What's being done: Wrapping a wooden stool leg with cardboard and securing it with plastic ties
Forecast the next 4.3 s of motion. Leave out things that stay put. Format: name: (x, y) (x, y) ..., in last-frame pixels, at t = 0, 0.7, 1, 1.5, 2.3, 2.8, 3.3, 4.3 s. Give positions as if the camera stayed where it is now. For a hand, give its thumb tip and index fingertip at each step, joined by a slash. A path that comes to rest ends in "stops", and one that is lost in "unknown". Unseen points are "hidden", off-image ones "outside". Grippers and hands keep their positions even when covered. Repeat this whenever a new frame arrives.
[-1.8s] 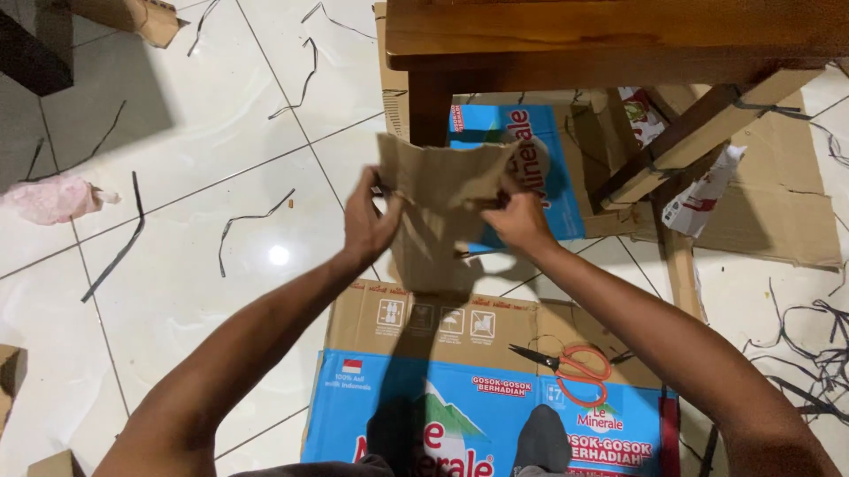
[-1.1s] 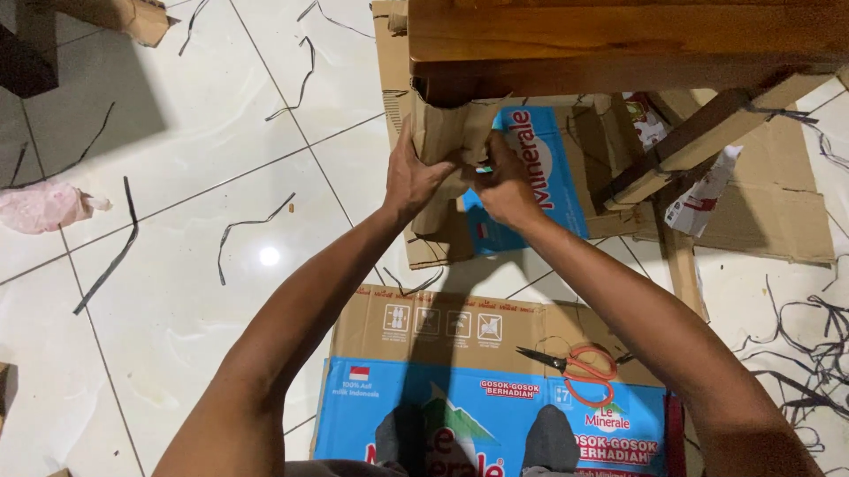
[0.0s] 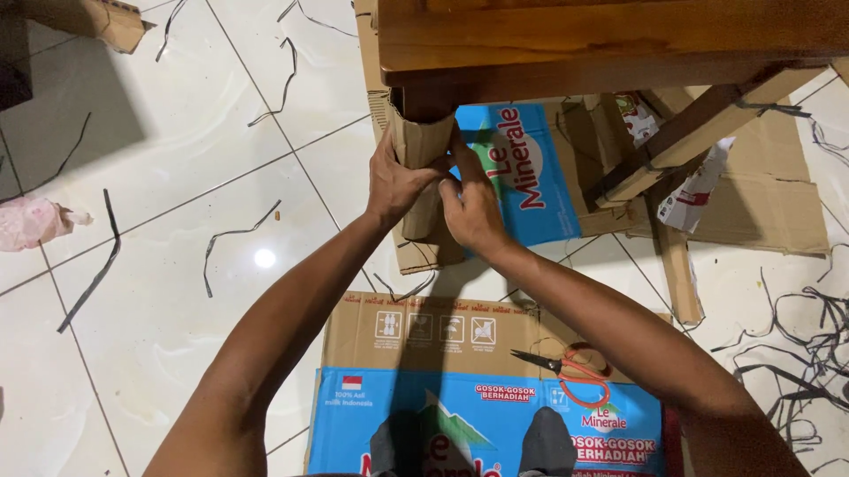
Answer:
left hand: (443, 172)/(419, 128) (447, 175)/(430, 133) (444, 161)/(401, 103) (452, 148)/(422, 97) (455, 145)/(423, 104) (452, 143)/(426, 101) (450, 144)/(423, 100) (447, 153)/(410, 98)
right hand: (449, 180)/(451, 127) (421, 183)/(436, 123) (427, 173)/(434, 141) (421, 174)/(431, 165) (411, 175)/(437, 152) (413, 185)/(434, 149) (416, 187)/(433, 167) (410, 186)/(430, 141)

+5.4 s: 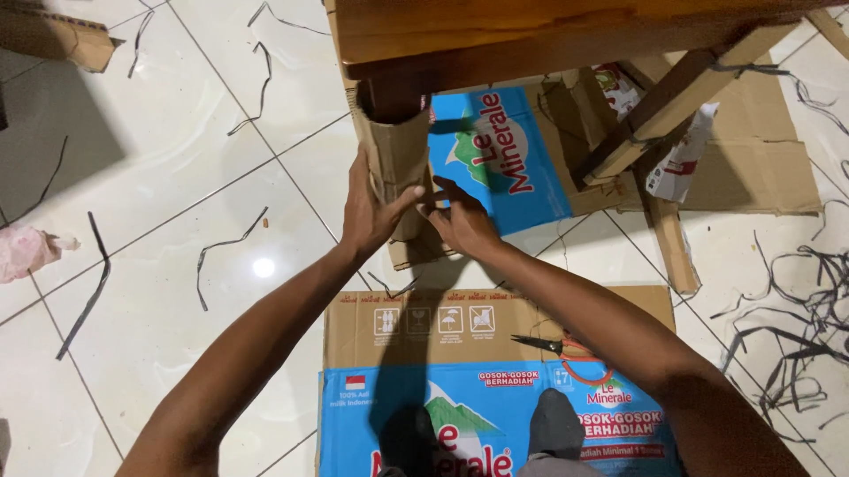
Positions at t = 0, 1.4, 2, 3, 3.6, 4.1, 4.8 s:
black plastic tie: hidden (697, 419) (679, 336) (719, 411) (651, 350) (602, 288) (611, 279)
left hand: (427, 186)/(365, 138) (694, 389)/(692, 385) (648, 384)/(644, 377) (706, 376)/(704, 370) (654, 330)/(654, 315) (609, 272)/(603, 266) (622, 265)/(610, 256)
right hand: (427, 209)/(433, 178) (738, 445)/(726, 438) (686, 454)/(685, 443) (738, 404)/(731, 388) (667, 365)/(669, 366) (611, 371)/(610, 368) (627, 270)/(627, 271)

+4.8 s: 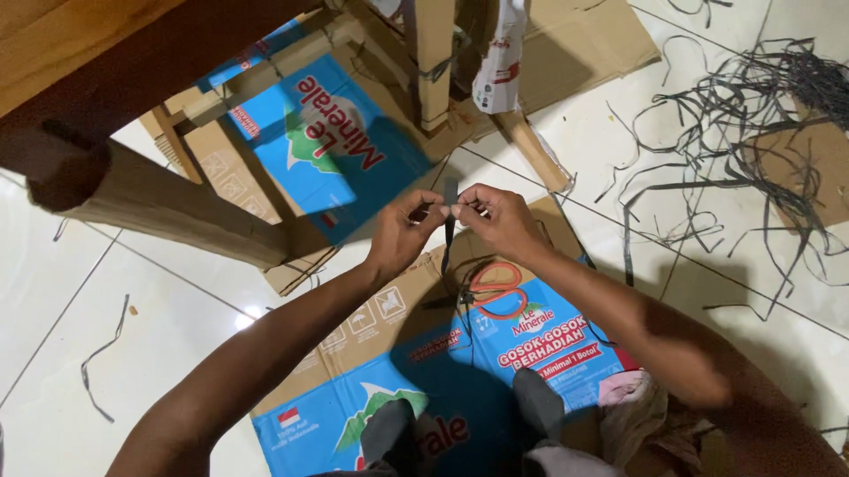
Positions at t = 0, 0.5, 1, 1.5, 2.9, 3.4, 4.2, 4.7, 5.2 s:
brown cardboard piece: (170, 205) (170, 205) (170, 205) (170, 205) (170, 205) (165, 211) (131, 221) (93, 238) (64, 251)
black plastic tie: (450, 225) (438, 219) (518, 171) (444, 99) (279, 167) (156, 197) (2, 165) outside (20, 211)
black plastic tie: hidden hidden (375, 267) (362, 304) (284, 300) stops
left hand: (449, 209)/(443, 202) (427, 211)/(425, 213) (352, 284)/(350, 277) (341, 313)/(343, 305) (145, 246)/(57, 225) (164, 200)/(104, 158) (112, 196)/(26, 130) (25, 186)/(38, 161) (62, 196)/(84, 194)
right hand: (459, 210)/(461, 210) (456, 201)/(454, 196) (533, 117)/(532, 117) (440, 105)/(442, 107) (293, 169)/(298, 157) (108, 203)/(117, 162) (76, 220)/(96, 178) (67, 220)/(69, 205) (25, 197)/(80, 173)

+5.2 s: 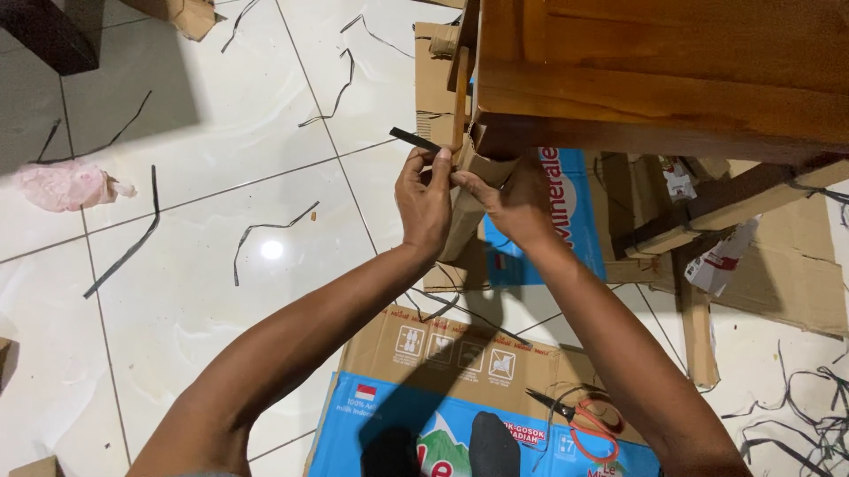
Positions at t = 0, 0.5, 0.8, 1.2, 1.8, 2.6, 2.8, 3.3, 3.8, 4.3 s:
black plastic tie: (419, 142) (431, 165) (458, 180) (466, 190) (476, 197) (483, 204) (484, 202) (486, 198) (478, 198) (473, 190)
left hand: (440, 148)/(447, 154) (447, 168)/(449, 172) (458, 173)/(457, 174) (467, 177)/(461, 186) (478, 177)/(467, 184) (481, 197)/(474, 195) (481, 199)/(476, 195) (486, 200)/(479, 198) (481, 206)/(483, 197) (476, 200)/(475, 201)
right hand: (463, 149)/(479, 149) (476, 186)/(508, 229) (495, 201)/(499, 218) (484, 217)/(486, 224) (479, 228)/(475, 229) (465, 245)/(460, 250) (462, 245)/(459, 254) (492, 212)/(490, 217) (487, 199)/(491, 200) (488, 201)/(496, 206)

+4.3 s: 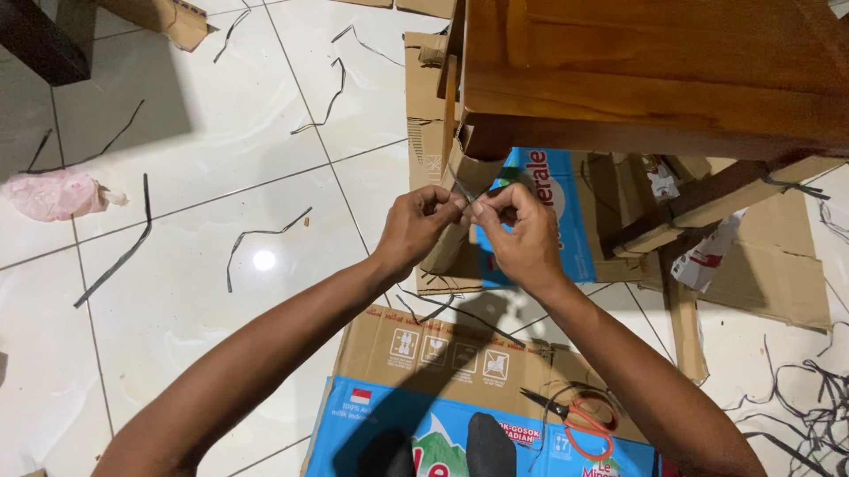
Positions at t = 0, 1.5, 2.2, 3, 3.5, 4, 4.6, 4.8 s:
left hand: (468, 204)/(467, 205) (467, 194)/(465, 202) (452, 179)/(457, 185) (461, 205)/(462, 188) (464, 209)/(465, 203) (454, 207)/(467, 209) (451, 213)/(463, 216) (451, 211)/(462, 216)

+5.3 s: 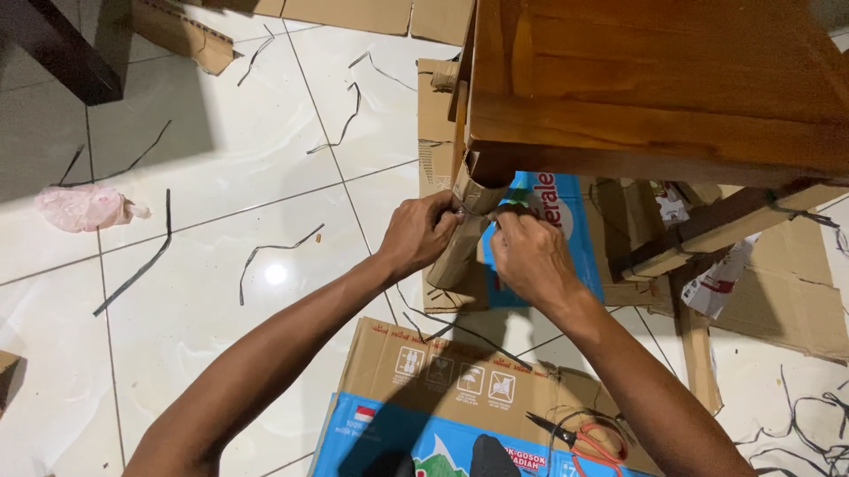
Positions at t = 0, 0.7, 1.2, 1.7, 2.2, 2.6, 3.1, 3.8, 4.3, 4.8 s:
left hand: (451, 214)/(458, 218) (448, 215)/(458, 221) (452, 211)/(454, 213) (444, 218)/(457, 215) (452, 217)/(455, 220) (453, 216)/(453, 223) (447, 214)/(457, 225) (454, 215)/(460, 211) (469, 234)/(473, 232) (466, 217)/(479, 208)
right hand: (507, 227)/(498, 223) (503, 227)/(503, 241) (508, 225)/(524, 250) (506, 226)/(531, 252) (505, 217)/(501, 239) (495, 222)/(501, 239) (493, 220)/(493, 228) (508, 240)/(498, 228) (484, 226)/(475, 215) (489, 218)/(488, 213)

